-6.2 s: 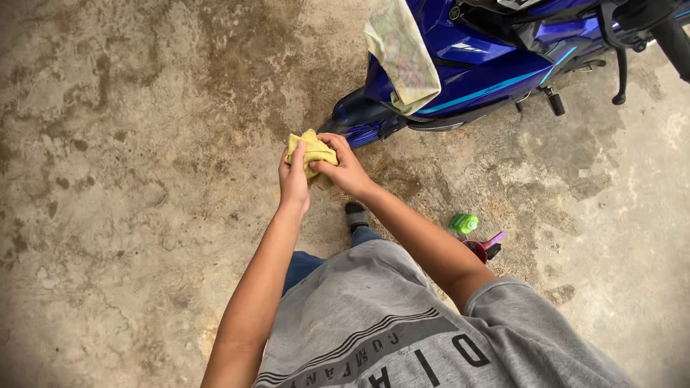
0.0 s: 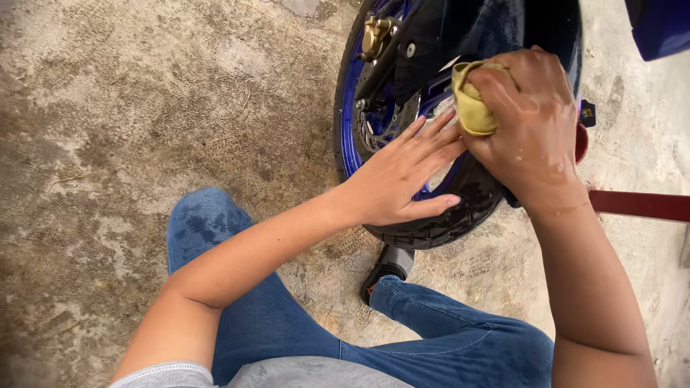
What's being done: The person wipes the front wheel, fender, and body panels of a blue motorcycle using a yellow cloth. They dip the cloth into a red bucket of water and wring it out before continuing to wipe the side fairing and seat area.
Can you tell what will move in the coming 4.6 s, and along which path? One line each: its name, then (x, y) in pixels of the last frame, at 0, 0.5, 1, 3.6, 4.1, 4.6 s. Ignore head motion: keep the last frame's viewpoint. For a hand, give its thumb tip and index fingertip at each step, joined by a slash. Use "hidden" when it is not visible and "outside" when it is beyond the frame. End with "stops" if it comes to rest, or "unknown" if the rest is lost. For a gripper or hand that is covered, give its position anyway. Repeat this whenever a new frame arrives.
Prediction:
yellow cloth: (475, 99) (345, 59) (348, 61) hidden hidden (490, 95)
left hand: (454, 202)/(464, 137) (339, 102)/(358, 81) (326, 87)/(341, 65) unknown
right hand: (467, 103)/(482, 83) (366, 51)/(368, 47) (366, 55)/(365, 43) unknown

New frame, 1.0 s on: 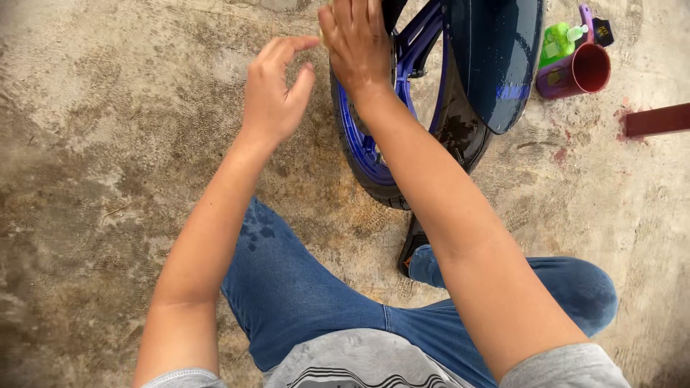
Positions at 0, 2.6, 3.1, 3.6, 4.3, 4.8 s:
yellow cloth: (325, 39) hidden hidden (472, 33) (485, 7) (477, 30)

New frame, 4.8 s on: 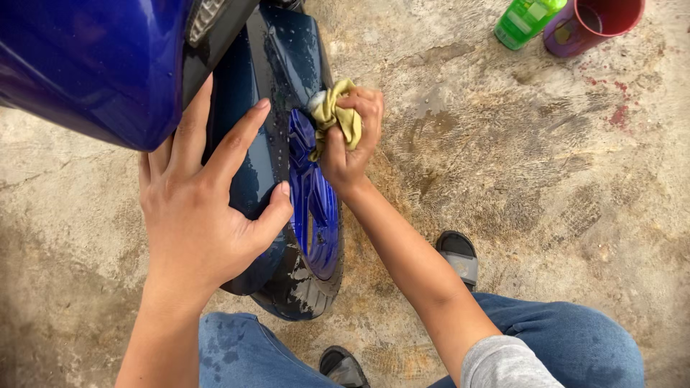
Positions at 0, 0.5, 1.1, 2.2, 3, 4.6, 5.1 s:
yellow cloth: (336, 114) (337, 135) (335, 110) (183, 142) (170, 132) hidden (163, 127)
left hand: (280, 193)/(265, 115) (278, 198)/(270, 117) (274, 189)/(269, 112) (256, 254)/(165, 205) (293, 252)/(189, 184) (266, 269)/(278, 216) (201, 240)/(205, 230)
right hand: (337, 128)/(340, 107) (331, 133)/(338, 116) (343, 115)/(340, 101) (181, 154)/(146, 98) (201, 145)/(137, 106) unknown

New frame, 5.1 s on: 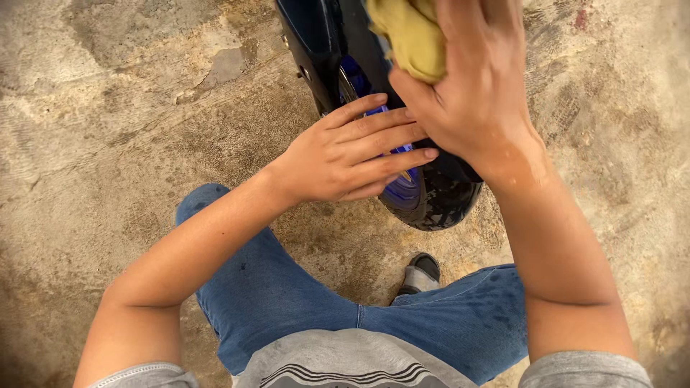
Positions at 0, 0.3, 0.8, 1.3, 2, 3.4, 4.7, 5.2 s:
yellow cloth: (410, 34) (402, 25) (301, 98) (292, 91) (293, 133) (379, 43) hidden outside
left hand: (395, 168)/(430, 144) (298, 125)/(304, 102) (217, 127)/(222, 114) (219, 128)/(224, 116) (237, 127)/(240, 106) (380, 60)/(379, 45) outside (67, 39)/outside
right hand: (407, 61)/(414, 12) (415, 71)/(443, 10) (303, 107)/(284, 93) (282, 85)/(265, 74) (278, 141)/(278, 125) (427, 18)/outside unknown

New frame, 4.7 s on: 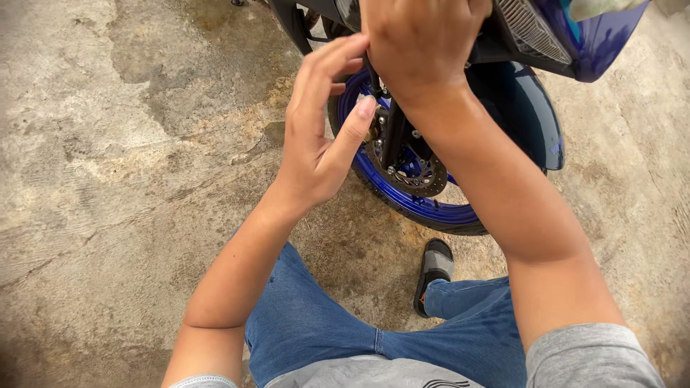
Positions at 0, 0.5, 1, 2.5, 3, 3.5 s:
yellow cloth: hidden (443, 41) hidden hidden hidden (647, 22)
left hand: (363, 99)/(356, 47) (367, 105)/(368, 80) (315, 75)/(317, 52) (529, 67)/(552, 38) (579, 36)/outside (546, 64)/(585, 20)

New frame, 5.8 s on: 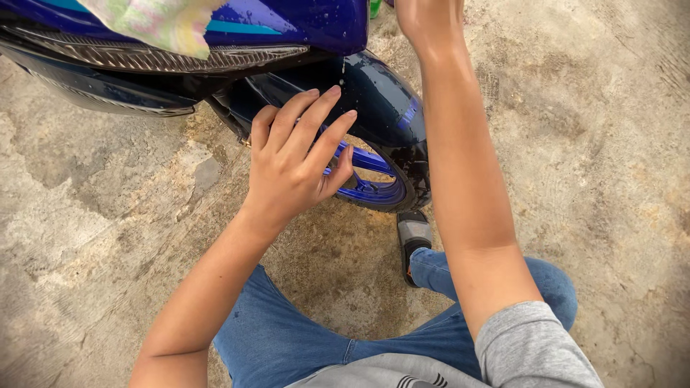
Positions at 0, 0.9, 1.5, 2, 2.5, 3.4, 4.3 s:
yellow cloth: hidden (369, 105) outside outside outside outside hidden
pale floral towel: (156, 22) (156, 22) (156, 22) (156, 22) outside outside hidden
left hand: (342, 144)/(346, 112) (343, 160)/(335, 128) (386, 78)/(373, 28) outside outside outside unknown

